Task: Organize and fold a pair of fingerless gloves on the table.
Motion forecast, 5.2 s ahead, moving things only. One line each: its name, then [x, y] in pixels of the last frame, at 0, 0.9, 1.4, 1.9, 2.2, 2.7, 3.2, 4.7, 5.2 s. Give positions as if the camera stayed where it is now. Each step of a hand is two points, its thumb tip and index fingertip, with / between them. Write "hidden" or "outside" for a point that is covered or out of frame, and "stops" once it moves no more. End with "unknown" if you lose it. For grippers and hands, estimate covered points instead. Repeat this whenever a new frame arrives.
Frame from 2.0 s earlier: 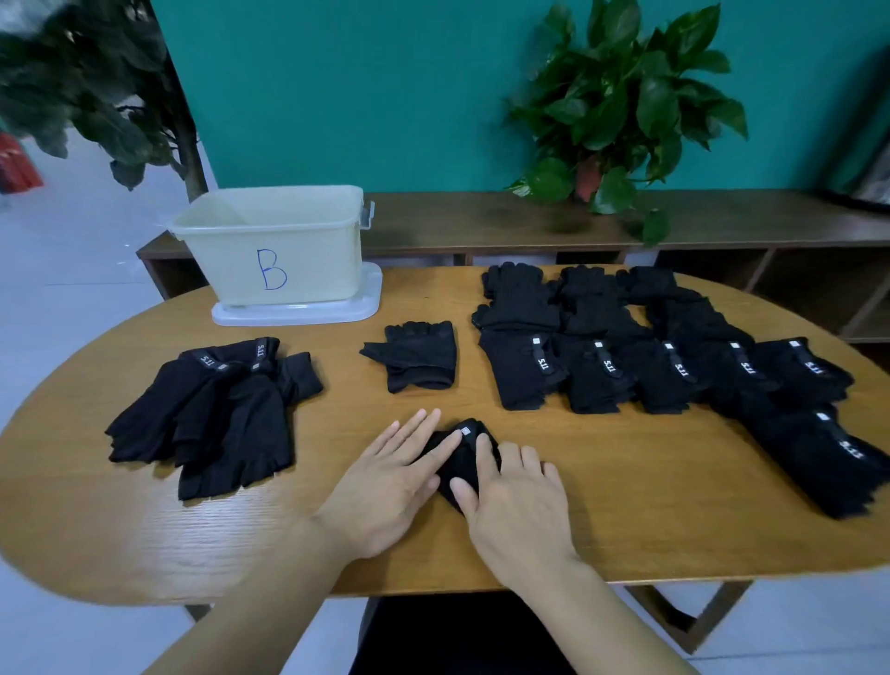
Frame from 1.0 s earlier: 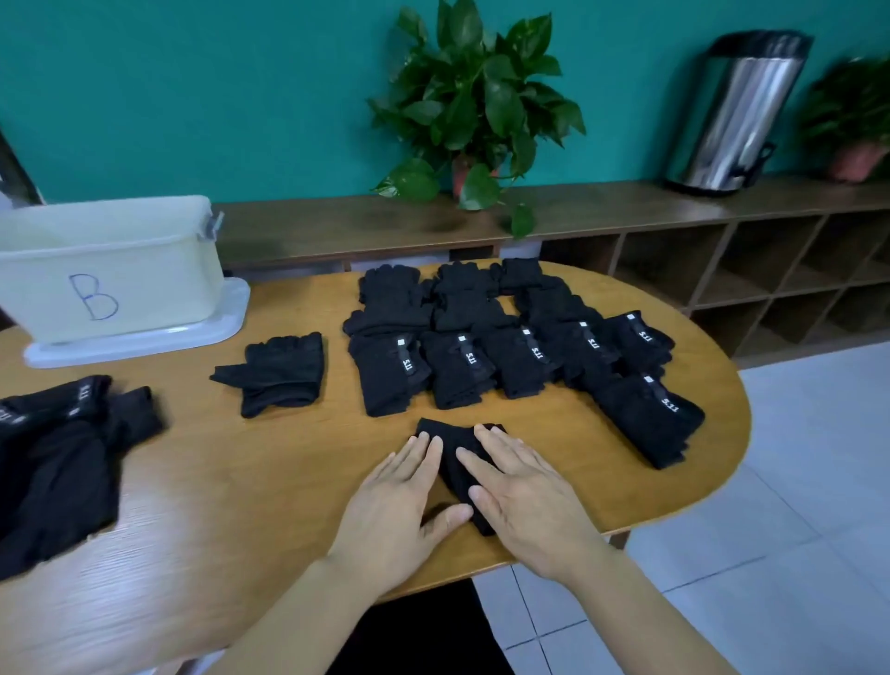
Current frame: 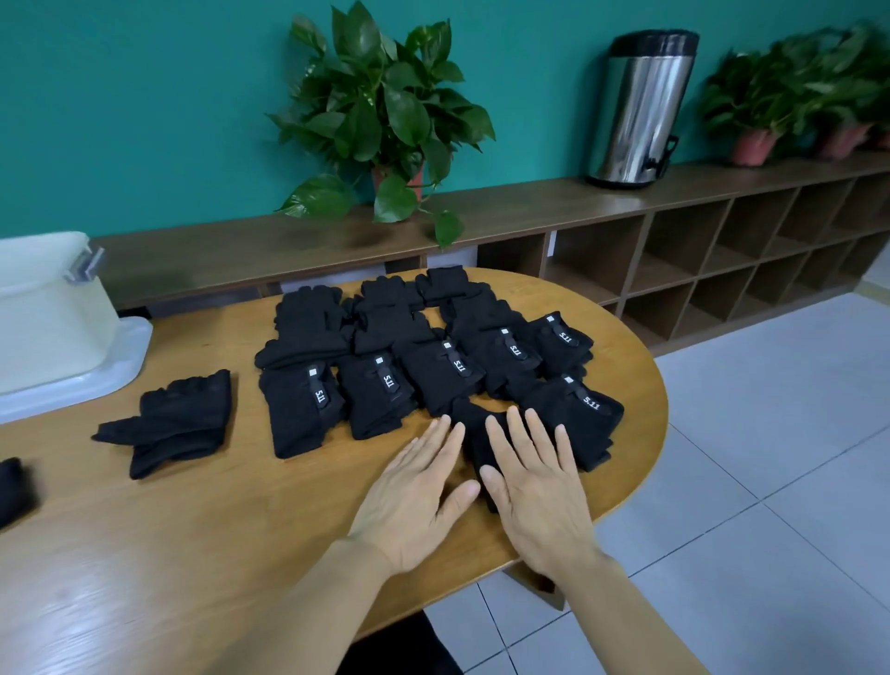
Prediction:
black fingerless glove: outside outside outside outside outside outside outside [143, 580] [141, 582]
left hand: [478, 482]/[463, 414] outside outside outside outside outside outside outside/[115, 624] [98, 639]/[143, 529]
right hand: [490, 461]/[497, 428] outside outside outside outside outside outside [198, 621]/[144, 585] [127, 629]/[163, 526]

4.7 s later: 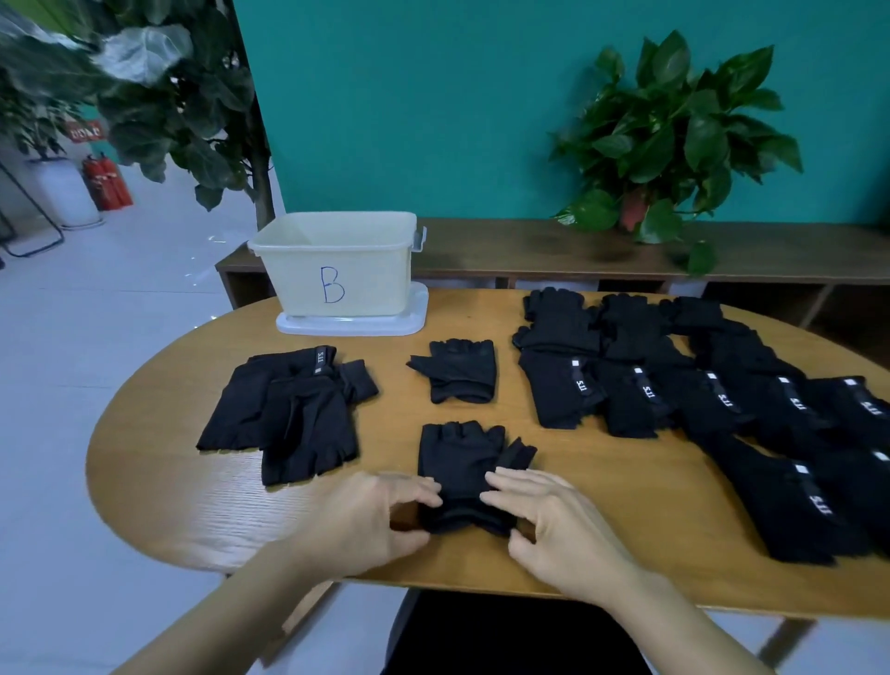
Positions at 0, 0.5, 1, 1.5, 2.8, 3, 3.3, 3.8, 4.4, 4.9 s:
black fingerless glove: [459, 369] [459, 369] [459, 369] [460, 365] [449, 329] [453, 317] [466, 288] [465, 301] [466, 338] [464, 363]
left hand: [427, 537]/[445, 498] [462, 501]/[456, 441] [443, 446]/[437, 412] [453, 402]/[456, 365] [421, 273]/[426, 286] [415, 254]/[406, 250] [480, 277]/[481, 230] [422, 253]/[445, 237] [431, 285]/[428, 279] [440, 323]/[443, 318]
right hand: [501, 523]/[468, 480] [475, 504]/[474, 443] [483, 450]/[477, 411] [492, 391]/[466, 378] [479, 276]/[479, 275] [480, 263]/[481, 265] [463, 241]/[454, 231] [501, 229]/[506, 207] [496, 286]/[529, 306] [493, 325]/[498, 343]

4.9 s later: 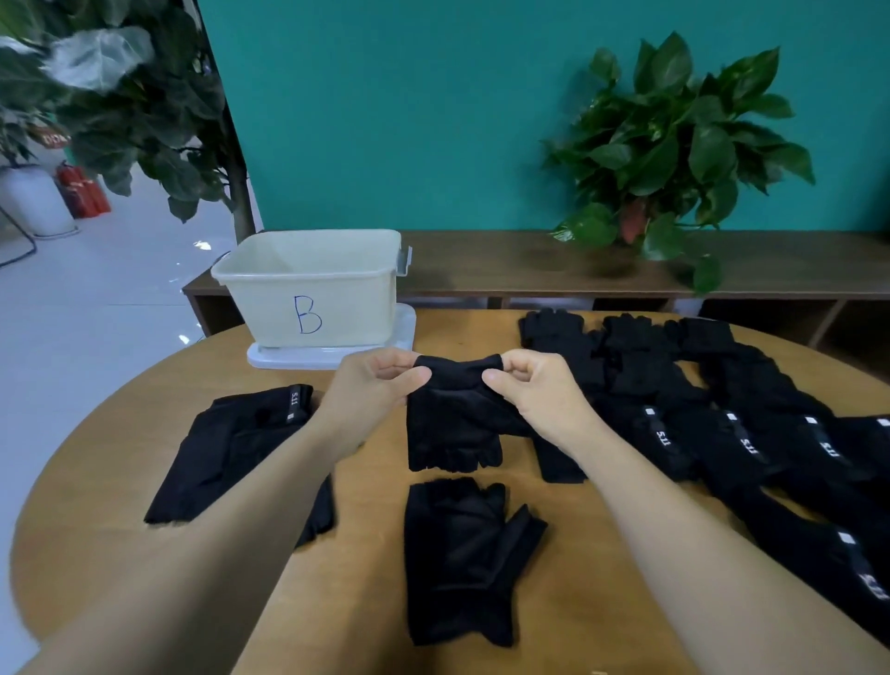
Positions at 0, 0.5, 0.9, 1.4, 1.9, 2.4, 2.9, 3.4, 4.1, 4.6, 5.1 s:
black fingerless glove: [463, 560] [463, 560] [463, 560] [463, 560] [463, 560] [463, 560] [463, 560] [467, 624] [475, 543] [469, 528] [464, 542]
black fingerless glove: [455, 413] [458, 465] [452, 541] [454, 541] [457, 544] [457, 544] [457, 544] [458, 554] [474, 517] [467, 503] [459, 520]
left hand: [426, 372]/[430, 367] [419, 459]/[429, 449] [421, 606]/[440, 586] [430, 613]/[446, 581] [406, 598]/[436, 548] [464, 578]/[440, 478] [464, 637]/[458, 540] [451, 638]/[450, 573] [437, 532]/[431, 557] [440, 517]/[424, 530] [449, 555]/[446, 491]
right hand: [487, 372]/[494, 394] [496, 454]/[484, 460] [510, 584]/[482, 549] [515, 618]/[496, 588] [547, 579]/[503, 537] [451, 555]/[458, 482] [478, 608]/[472, 521] [485, 654]/[470, 545] [503, 519]/[514, 505] [499, 504]/[522, 474] [474, 514]/[463, 466]

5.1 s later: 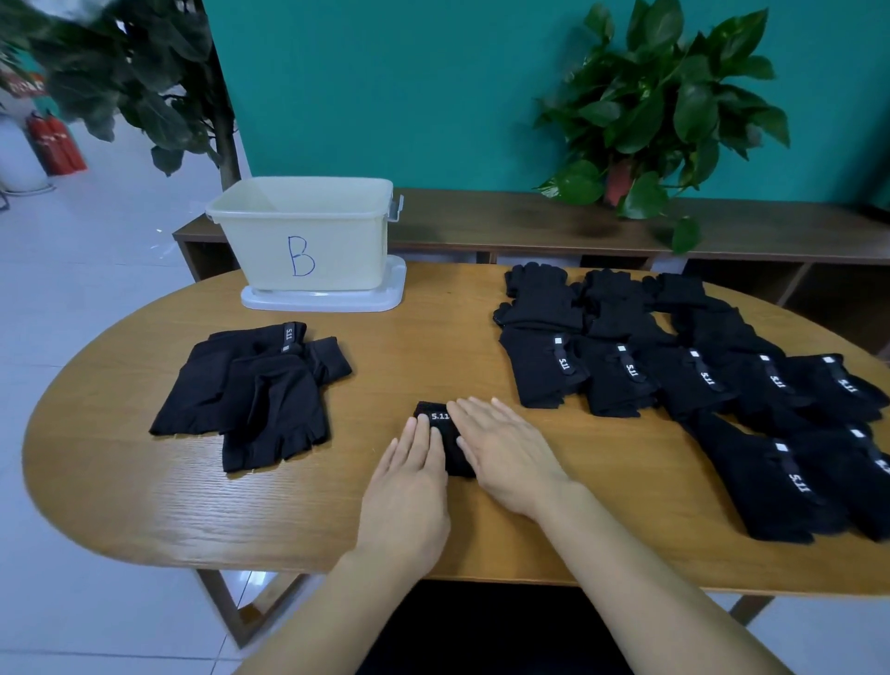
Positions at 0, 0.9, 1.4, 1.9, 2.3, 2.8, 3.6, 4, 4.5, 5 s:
black fingerless glove: [448, 448] [453, 461] [506, 462] [624, 458] [636, 441] [654, 438] stops
black fingerless glove: [444, 431] [443, 444] [507, 446] [638, 442] [654, 425] [665, 428] stops
left hand: [434, 460]/[432, 407] [432, 467]/[417, 434] [504, 510]/[492, 439] [638, 491]/[620, 437] [640, 474]/[631, 421] [623, 468]/[604, 406] [277, 432]/[288, 373] [243, 359]/[240, 338] [259, 373]/[259, 349] [265, 359]/[263, 349]
right hand: [457, 426]/[449, 388] [461, 439]/[433, 408] [522, 478]/[502, 431] [642, 484]/[642, 478] [660, 448]/[651, 453] [640, 449]/[653, 429] [343, 408]/[350, 358] [288, 371]/[293, 339] [277, 374]/[287, 354] [295, 365]/[295, 356]

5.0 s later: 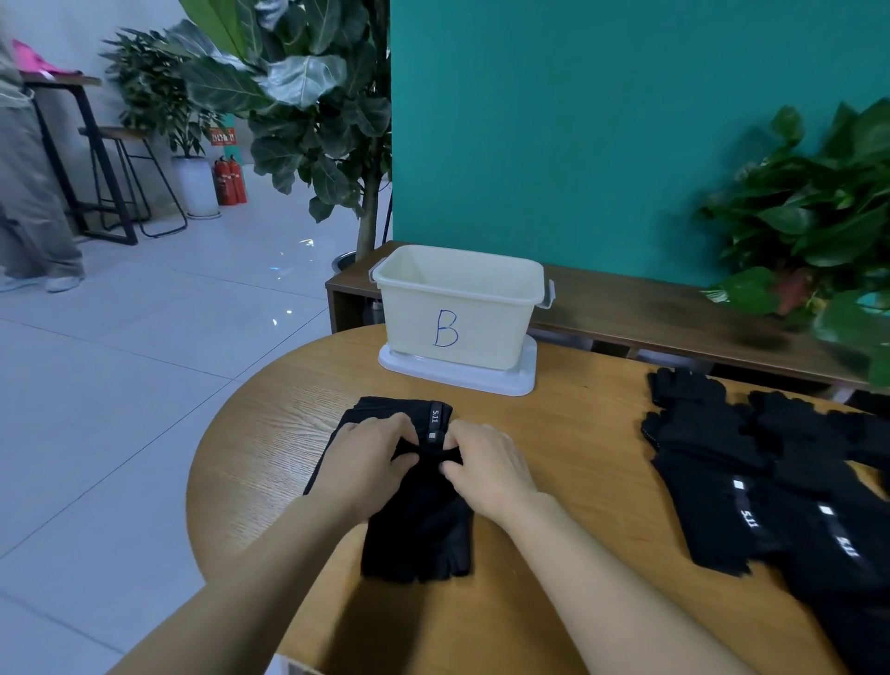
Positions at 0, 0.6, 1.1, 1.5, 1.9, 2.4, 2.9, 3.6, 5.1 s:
black fingerless glove: [420, 515] [534, 467] [618, 466] [605, 477] [605, 474] [593, 588] [586, 586] [587, 632] [587, 632]
black fingerless glove: [460, 447] [460, 447] [460, 447] [460, 447] [460, 447] [460, 447] [460, 447] [447, 465] [592, 454]
left hand: [418, 443]/[417, 432] [523, 396]/[514, 375] [635, 449]/[630, 397] [604, 420]/[619, 415] [596, 437]/[605, 436] [568, 664]/[600, 652] [614, 653]/[578, 544] [448, 423]/[461, 425] [590, 431]/[602, 425]
right hand: [445, 454]/[445, 443] [557, 406]/[559, 405] [604, 393]/[597, 394] [651, 423]/[656, 371] [651, 452]/[657, 451] outside [636, 648]/[616, 548] [525, 468]/[528, 460] [643, 426]/[635, 432]

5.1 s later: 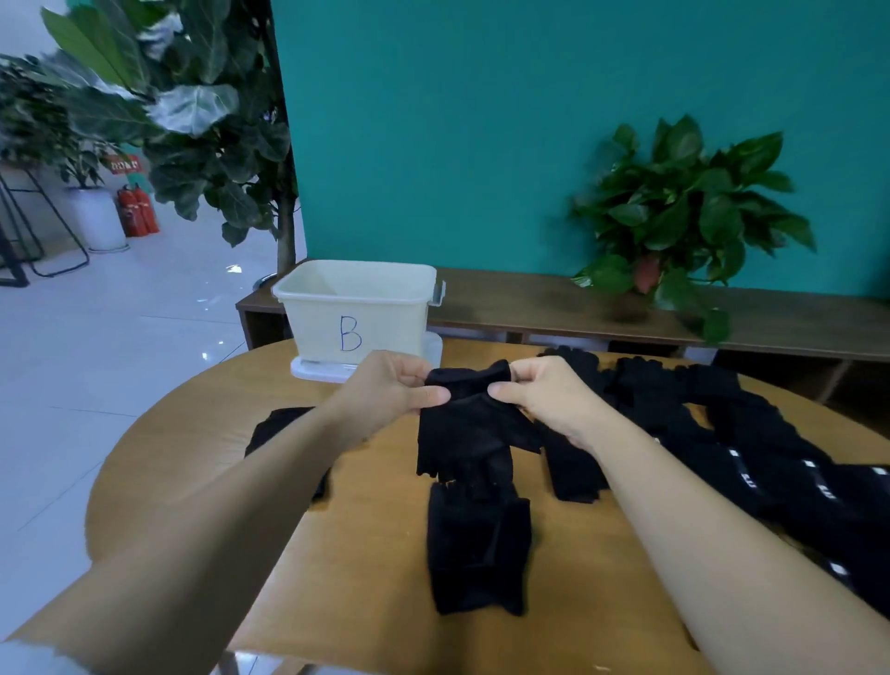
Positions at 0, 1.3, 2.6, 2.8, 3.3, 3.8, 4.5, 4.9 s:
black fingerless glove: [478, 546] [478, 546] [478, 546] [478, 584] [475, 515] [471, 516] [487, 527] [583, 546]
black fingerless glove: [469, 422] [481, 545] [470, 540] [469, 542] [476, 501] [472, 499] [493, 510] [598, 529]
left hand: [445, 397]/[452, 390] [429, 589]/[462, 542] [443, 603]/[448, 567] [443, 586]/[454, 565] [451, 506]/[447, 499] [451, 498]/[432, 485] [490, 554]/[477, 505] [577, 565]/[579, 518]
right hand: [491, 388]/[488, 395] [539, 582]/[494, 524] [491, 622]/[485, 532] [513, 611]/[487, 542] [506, 496]/[515, 499] [504, 485]/[516, 477] [503, 543]/[511, 524] [582, 575]/[611, 561]

